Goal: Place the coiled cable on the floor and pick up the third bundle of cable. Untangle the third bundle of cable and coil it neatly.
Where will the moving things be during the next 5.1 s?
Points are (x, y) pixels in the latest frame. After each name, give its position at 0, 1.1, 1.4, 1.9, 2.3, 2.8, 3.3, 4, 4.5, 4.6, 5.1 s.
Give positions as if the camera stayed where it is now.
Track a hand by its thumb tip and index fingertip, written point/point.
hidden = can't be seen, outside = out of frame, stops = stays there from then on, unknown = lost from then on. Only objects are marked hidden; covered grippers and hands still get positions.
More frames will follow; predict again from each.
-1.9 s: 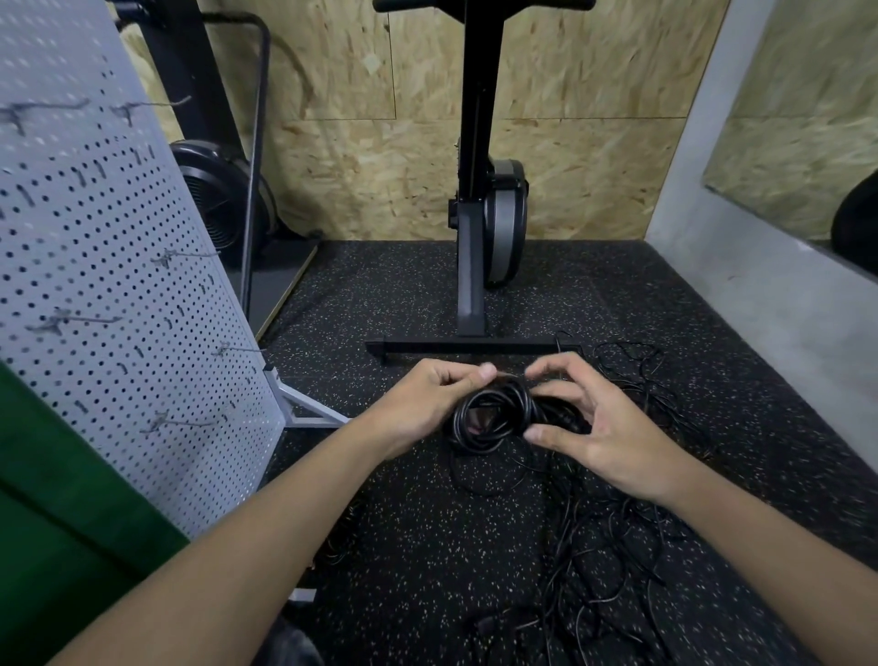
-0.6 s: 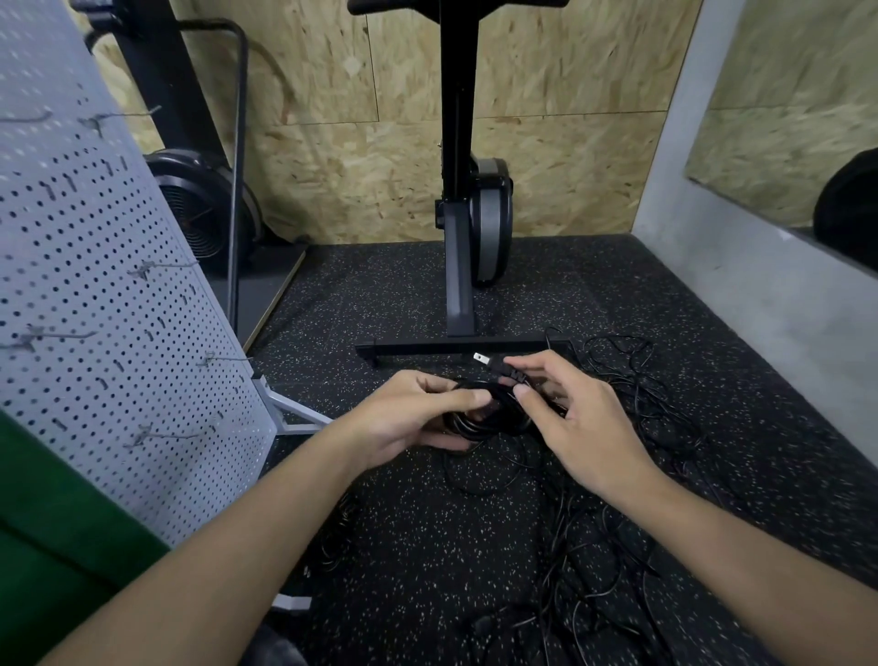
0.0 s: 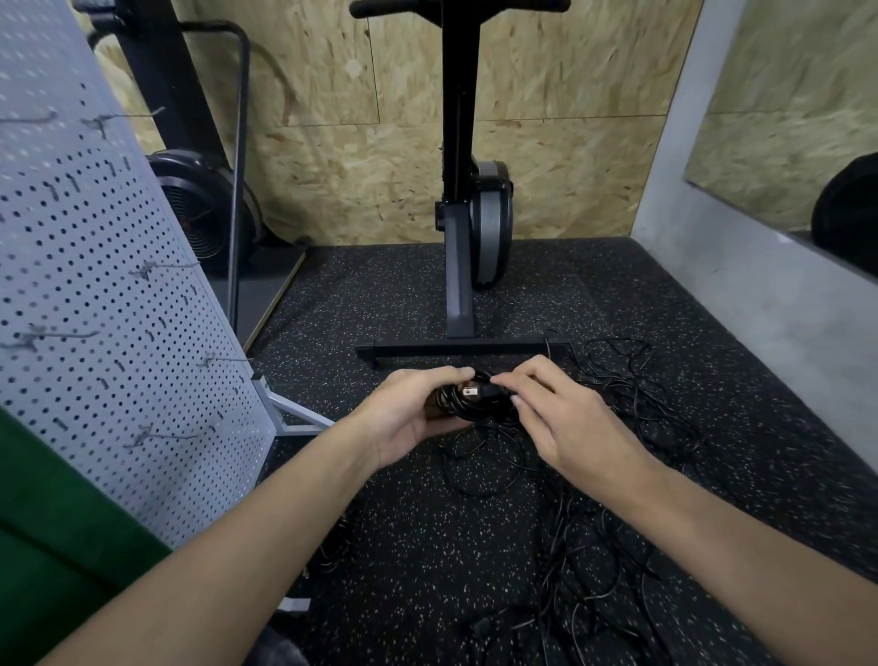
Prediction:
coiled black power cable: (483, 402) (521, 429) (537, 404) (521, 426) (524, 441) (472, 432) (344, 444) (321, 500) (319, 513) stops
long black power cable: (580, 568) (580, 568) (580, 568) (580, 568) (580, 568) (580, 568) (580, 568) (580, 568) (580, 568) (580, 568) (508, 613)
left hand: (475, 374)/(483, 383) (498, 383)/(505, 393) (481, 378)/(491, 391) (452, 403)/(449, 404) (474, 457)/(489, 384) (446, 462)/(445, 414) (353, 441)/(332, 457) (332, 503)/(298, 500) (406, 520)/(397, 494) (429, 539)/(424, 515) (498, 621)/(494, 601)
right hand: (514, 402)/(496, 378) (503, 397)/(492, 391) (524, 387)/(512, 386) (507, 426)/(505, 430) (509, 471)/(510, 448) (511, 485)/(515, 399) (441, 509)/(431, 451) (420, 537)/(415, 504) (464, 551)/(464, 520) (484, 564)/(482, 534) (562, 650)/(558, 639)

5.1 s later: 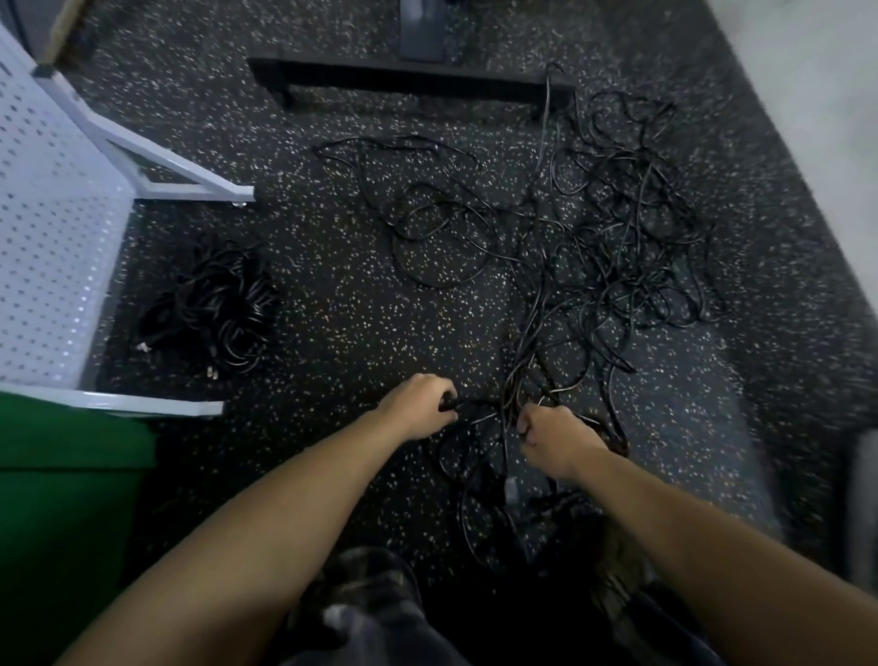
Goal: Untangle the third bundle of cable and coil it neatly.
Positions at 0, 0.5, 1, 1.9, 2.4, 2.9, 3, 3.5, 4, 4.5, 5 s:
long black power cable: (502, 437) (509, 434) (530, 419) (726, 397) hidden hidden hidden hidden hidden hidden hidden
left hand: (457, 415)/(453, 395) (468, 422)/(465, 410) (458, 397)/(455, 395) (490, 302)/(522, 260) outside outside outside (659, 75)/(674, 105) (374, 119)/(474, 164) outside outside
right hand: (528, 443)/(524, 432) (516, 465)/(516, 437) (557, 461)/(560, 437) (540, 296)/(534, 319) outside outside outside outside outside/(793, 10) (695, 8)/(661, 39) outside

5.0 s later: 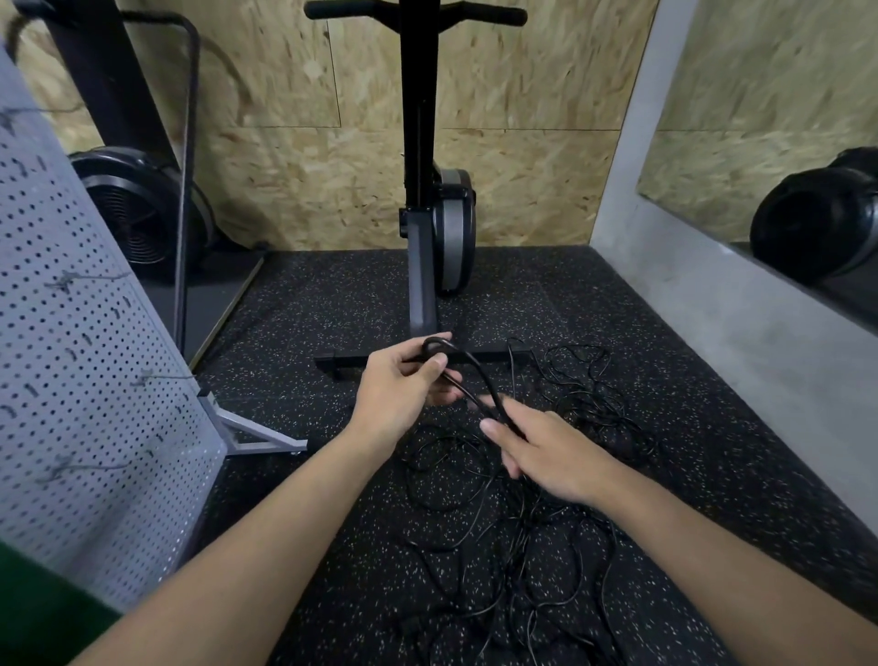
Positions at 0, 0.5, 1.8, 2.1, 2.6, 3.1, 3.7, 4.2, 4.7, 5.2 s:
long black power cable: (483, 390) (501, 411) (537, 392) (572, 411) (505, 452) (481, 447) (516, 409) (500, 409) (496, 408) (529, 390)
left hand: (441, 361)/(452, 341) (470, 373)/(483, 390) (525, 537)/(531, 518) (517, 497)/(506, 489) (504, 434)/(478, 406) (476, 427)/(472, 424) (443, 411)/(446, 408) (464, 390)/(465, 393) (463, 391)/(455, 398) (498, 406)/(497, 416)
right hand: (484, 416)/(473, 396) (496, 418)/(485, 446) (524, 387)/(508, 405) (576, 411)/(557, 406) (477, 475)/(503, 487) (486, 444)/(507, 478) (526, 413)/(533, 434) (494, 421)/(490, 442) (494, 416)/(492, 436) (523, 397)/(507, 416)

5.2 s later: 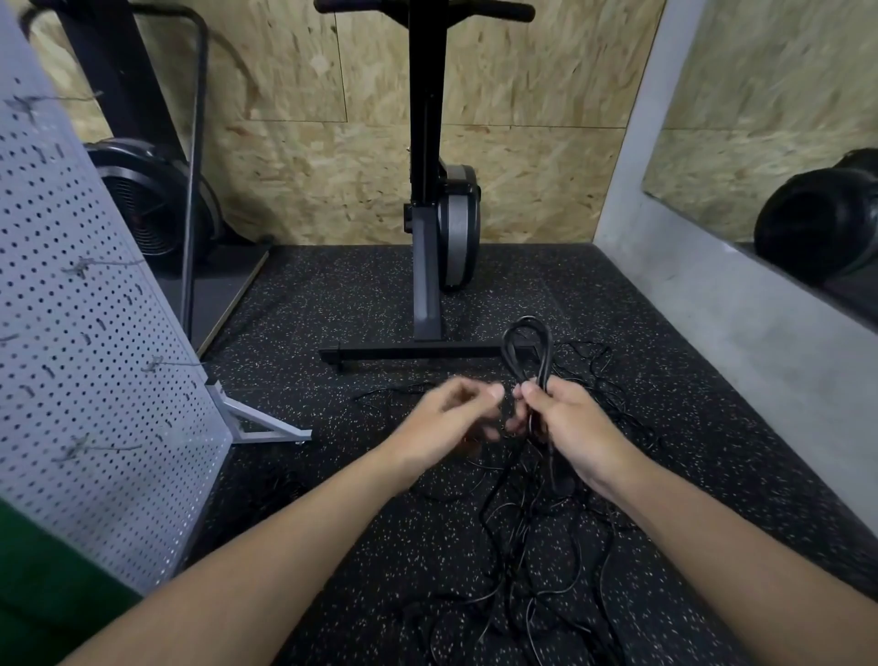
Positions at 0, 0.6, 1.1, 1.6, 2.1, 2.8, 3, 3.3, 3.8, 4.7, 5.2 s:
long black power cable: (532, 378) (519, 404) (492, 431) (485, 438) (515, 392) (513, 380) (527, 375) (577, 361) (517, 418) (509, 408) (511, 388)
left hand: (502, 393)/(500, 403) (521, 439)/(500, 422) (496, 434)/(481, 412) (480, 394)/(477, 422) (481, 382)/(495, 384) (477, 357)/(491, 356) (487, 437)/(515, 424) (508, 466)/(494, 479) (526, 421)/(504, 384) (457, 418)/(462, 413) (461, 374)/(469, 378)
right hand: (526, 384)/(510, 403) (527, 404)/(533, 429) (489, 440)/(509, 474) (495, 448)/(500, 481) (516, 399)/(517, 416) (499, 392)/(497, 416) (511, 371)/(500, 390) (560, 357)/(553, 381) (515, 390)/(495, 434) (519, 418)/(539, 448) (514, 396)/(508, 411)

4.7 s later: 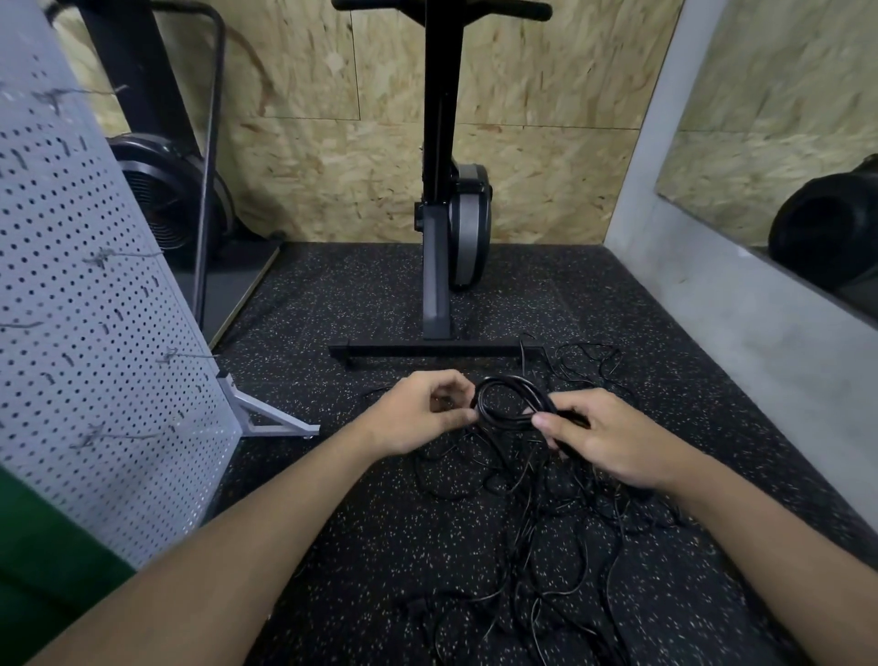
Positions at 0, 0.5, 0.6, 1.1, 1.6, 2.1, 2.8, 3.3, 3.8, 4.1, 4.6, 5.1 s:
long black power cable: (521, 406) (524, 386) (518, 397) (552, 372) (599, 368) (520, 419) (543, 367) (526, 385) (533, 381) (553, 368) (588, 345) (549, 392)
left hand: (469, 415)/(474, 410) (473, 371)/(482, 375) (472, 374)/(479, 377) (521, 476)/(542, 446) (504, 438)/(485, 466) (518, 389)/(492, 380) (475, 373)/(489, 378) (484, 382)/(509, 392) (506, 372)/(518, 392) (495, 366)/(526, 363) (524, 451)/(524, 453) (540, 387)/(513, 375)
right hand: (531, 416)/(551, 446) (526, 394)/(520, 409) (515, 409)/(509, 428) (542, 368)/(519, 374) (587, 367)/(587, 389) (522, 398)/(500, 433) (543, 384)/(529, 381) (519, 405)/(515, 403) (524, 398)/(532, 418) (534, 378)/(520, 387) (573, 333)/(542, 338) (546, 371)/(536, 390)

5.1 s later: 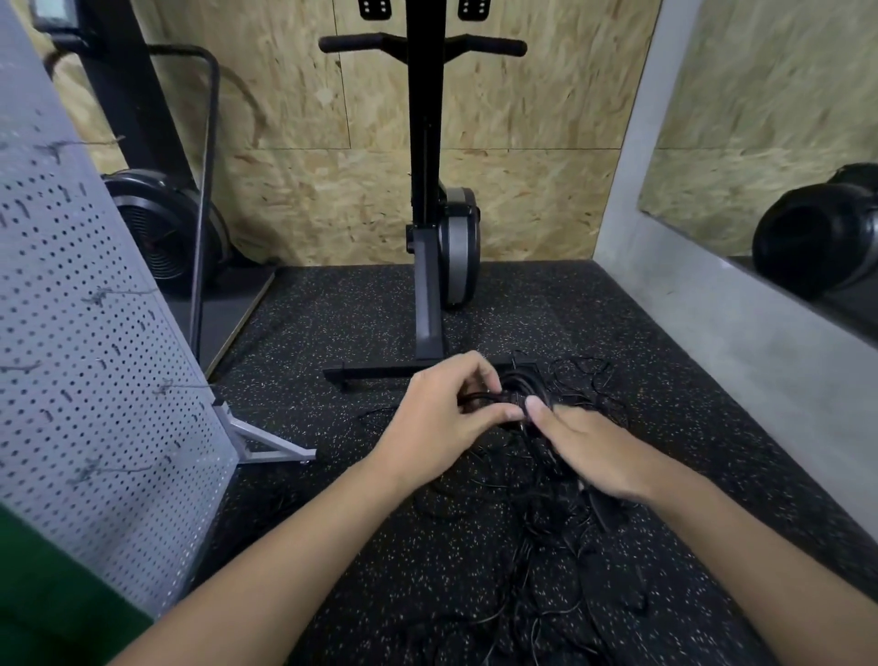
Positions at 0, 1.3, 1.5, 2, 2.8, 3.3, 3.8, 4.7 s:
long black power cable: (530, 412) (503, 429) (513, 415) (548, 395) (501, 458) (510, 437) (501, 421) (520, 402)
left hand: (520, 408)/(494, 398) (460, 413)/(469, 416) (470, 394)/(479, 403) (521, 496)/(507, 517) (514, 450)/(490, 424) (460, 426)/(459, 428) (450, 399)/(457, 407) (468, 404)/(491, 412)
right hand: (525, 393)/(521, 410) (490, 439)/(492, 460) (498, 424)/(503, 444) (533, 399)/(532, 416) (498, 479)/(524, 494) (512, 451)/(505, 457) (494, 436)/(494, 440) (494, 403)/(489, 413)

